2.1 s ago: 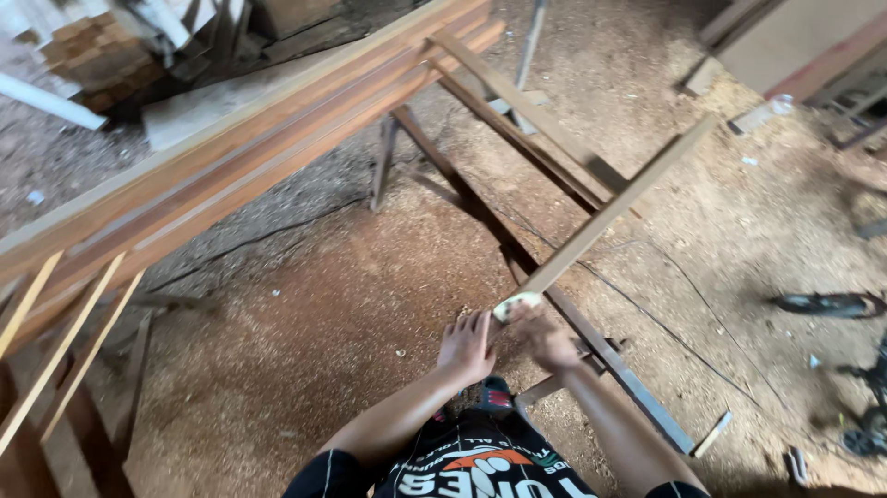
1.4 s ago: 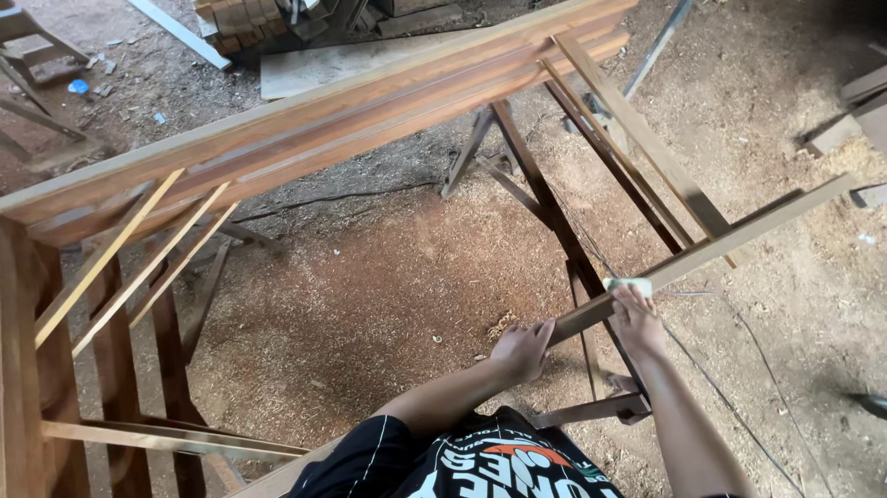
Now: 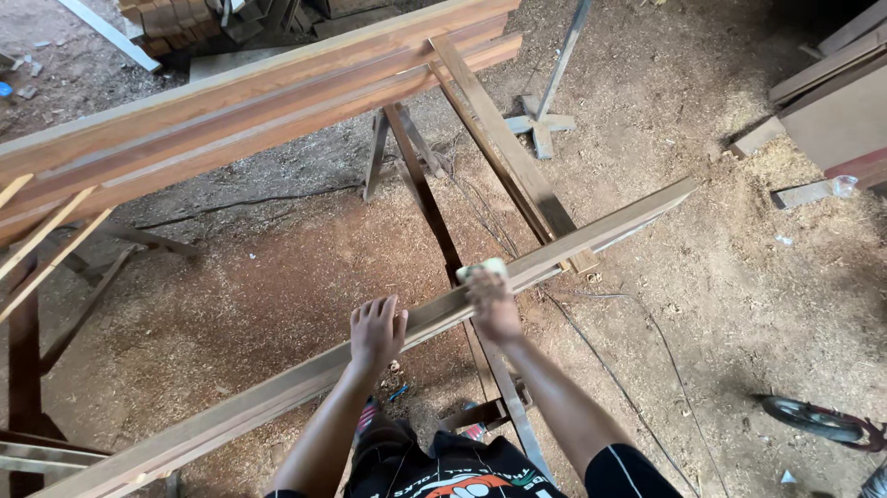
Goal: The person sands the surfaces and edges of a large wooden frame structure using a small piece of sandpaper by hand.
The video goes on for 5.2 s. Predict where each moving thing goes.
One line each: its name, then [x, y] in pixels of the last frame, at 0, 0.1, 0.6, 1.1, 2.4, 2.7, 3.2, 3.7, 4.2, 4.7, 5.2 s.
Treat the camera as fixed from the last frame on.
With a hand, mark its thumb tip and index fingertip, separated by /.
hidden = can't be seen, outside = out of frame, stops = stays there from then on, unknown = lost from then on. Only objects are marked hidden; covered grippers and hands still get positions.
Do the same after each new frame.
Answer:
small folded piece of pale green sandpaper: [482, 273] [451, 288] [513, 259] [460, 280] [517, 260] [555, 239] [546, 245] [530, 251] [511, 261] [504, 265] [508, 259]
left hand: [402, 313]/[392, 298] [403, 312]/[394, 301] [276, 294]/[262, 276] [217, 305]/[189, 292] [437, 288]/[426, 293] [428, 293]/[416, 306] [430, 289]/[418, 301] [439, 288]/[425, 303] stops
right hand: [473, 291]/[464, 280] [446, 311]/[438, 300] [498, 272]/[499, 259] [449, 300]/[445, 287] [514, 280]/[504, 270] [543, 258]/[533, 248] [539, 262]/[529, 252] [521, 266]/[512, 255] [500, 276]/[494, 263] stops

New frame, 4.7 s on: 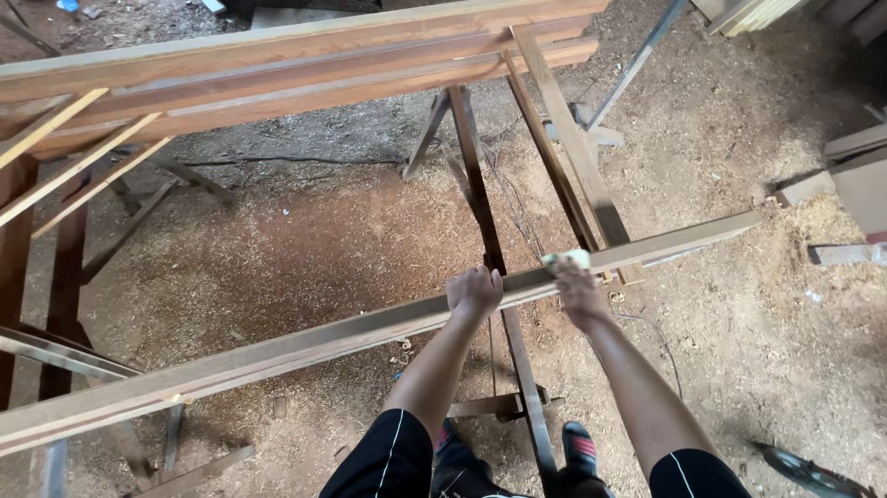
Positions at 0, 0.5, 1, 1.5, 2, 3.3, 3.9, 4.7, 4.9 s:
small folded piece of pale green sandpaper: [567, 261] [571, 257] [599, 258] [576, 260] [608, 251] [625, 261] [629, 250] [695, 231] [682, 229]
left hand: [497, 271]/[482, 289] [496, 272]/[480, 289] [512, 281]/[490, 286] [537, 250]/[528, 258] [533, 257]/[523, 267] [545, 262]/[540, 275] [538, 264]/[532, 276] [535, 268]/[525, 270] [593, 250]/[582, 239]
right hand: [557, 275]/[548, 260] [562, 275]/[551, 258] [604, 280]/[587, 268] [581, 283]/[565, 272] [608, 274]/[593, 262] [636, 283]/[623, 274] [619, 275]/[609, 262] [684, 243]/[666, 246] [673, 247]/[656, 238]

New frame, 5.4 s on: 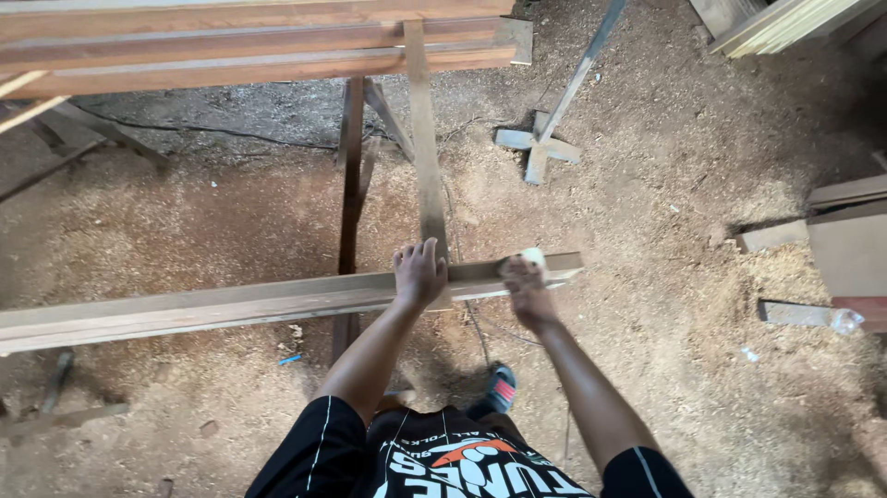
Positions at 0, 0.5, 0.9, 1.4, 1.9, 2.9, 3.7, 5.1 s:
small folded piece of pale green sandpaper: [524, 263] [553, 262] [526, 263] [545, 254] [527, 265] [550, 271] [548, 255] [539, 47]
left hand: [440, 261]/[432, 240] [452, 258]/[440, 246] [452, 257]/[443, 253] [456, 255]/[451, 261] [460, 263]/[455, 267] [476, 264]/[475, 273] [486, 229]/[470, 230] [527, 67]/[518, 64]
right hand: [510, 282]/[502, 281] [551, 284]/[539, 272] [524, 286]/[511, 278] [538, 279]/[526, 265] [529, 289]/[514, 278] [569, 292]/[554, 292] [571, 261]/[564, 273] [553, 31]/[538, 42]

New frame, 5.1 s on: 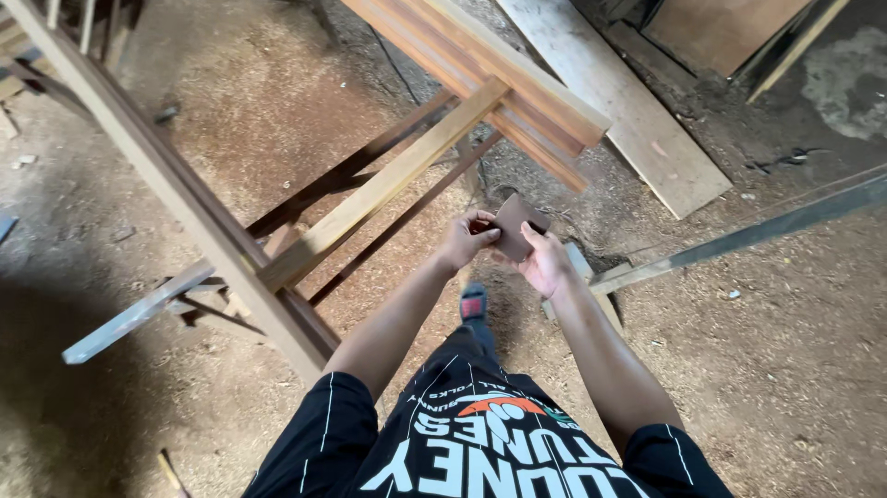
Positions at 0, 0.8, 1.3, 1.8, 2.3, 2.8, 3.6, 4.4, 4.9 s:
small folded piece of pale green sandpaper: [517, 225] [622, 169] [605, 183] [589, 191] [588, 182] [592, 176] [591, 189] [575, 182] [566, 178]
left hand: [498, 232]/[499, 222] [544, 163]/[535, 140] [556, 159]/[543, 128] [557, 173]/[545, 140] [557, 172]/[543, 141] [552, 172]/[540, 141] [550, 174]/[541, 141] [542, 162]/[538, 145] [541, 160]/[537, 148]
right hand: [527, 225]/[511, 221] [629, 179]/[624, 167] [596, 211]/[596, 185] [596, 202]/[596, 175] [593, 197]/[601, 171] [589, 197]/[591, 169] [607, 203]/[596, 186] [587, 197]/[582, 181] [575, 191]/[570, 170]

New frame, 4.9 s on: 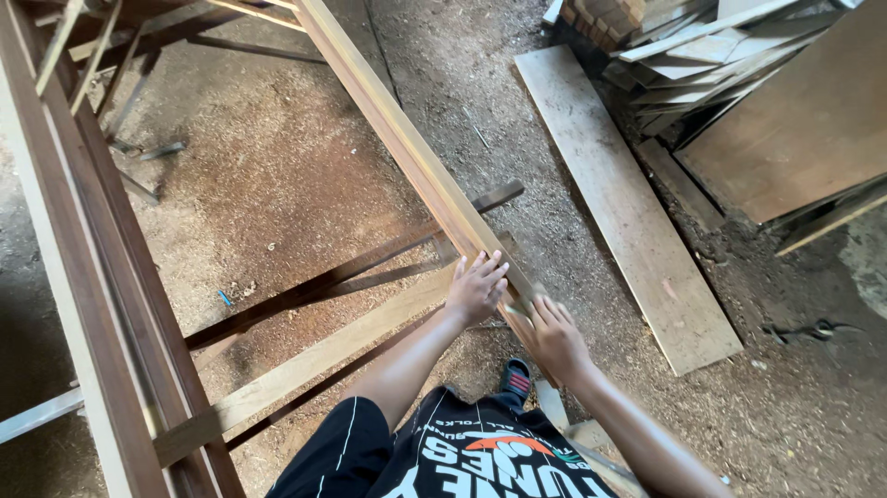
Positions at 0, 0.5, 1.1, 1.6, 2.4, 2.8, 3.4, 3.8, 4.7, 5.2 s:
small folded piece of pale green sandpaper: [527, 308] [517, 292] [515, 302] [507, 289] [521, 335] [508, 324] [535, 338] [538, 344] [545, 345] [533, 337]
left hand: [503, 283]/[506, 265] [503, 278]/[505, 264] [494, 273]/[496, 261] [491, 274]/[495, 256] [477, 242]/[454, 210] [475, 243]/[454, 211] [474, 241]/[453, 209] stops
right hand: [532, 327]/[534, 301] [525, 319]/[522, 299] [526, 326]/[520, 304] [516, 309]/[505, 289] [538, 357]/[526, 327] [522, 350]/[515, 319] [538, 372]/[525, 344] [552, 369]/[538, 348] [555, 367]/[540, 348] [535, 358]/[529, 333]

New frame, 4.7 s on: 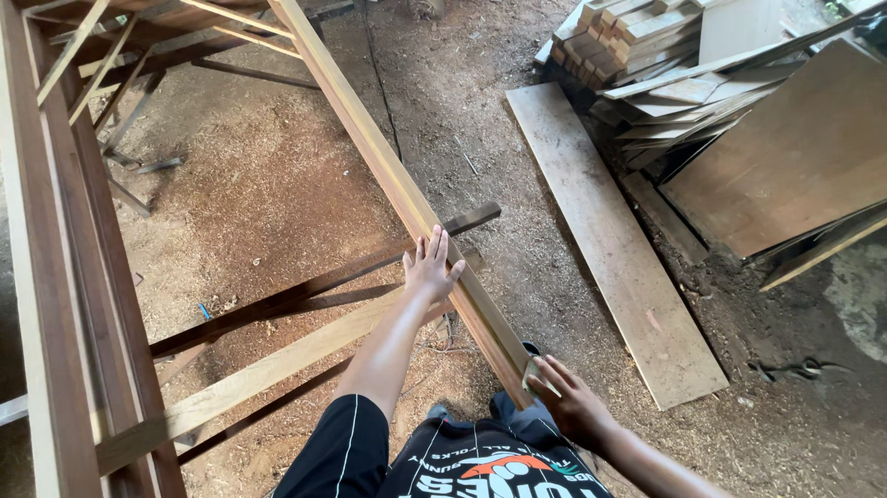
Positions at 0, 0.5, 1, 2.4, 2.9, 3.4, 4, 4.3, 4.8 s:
small folded piece of pale green sandpaper: [534, 373] [522, 364] [513, 349] [507, 341] [500, 355] [507, 354] [499, 343] [525, 395] [492, 360]
left hand: [465, 260]/[445, 228] [463, 260]/[443, 228] [462, 260]/[442, 228] [458, 260]/[440, 228] [404, 294]/[386, 278] [404, 294]/[384, 282] [404, 298]/[383, 287] [402, 298]/[383, 287] [403, 301]/[381, 297]
right hand: [543, 397]/[528, 376] [523, 386]/[517, 360] [514, 369]/[514, 352] [501, 364]/[498, 344] [497, 376]/[494, 360] [511, 375]/[507, 363] [502, 374]/[500, 360] [533, 425]/[529, 415] [497, 386]/[492, 376]

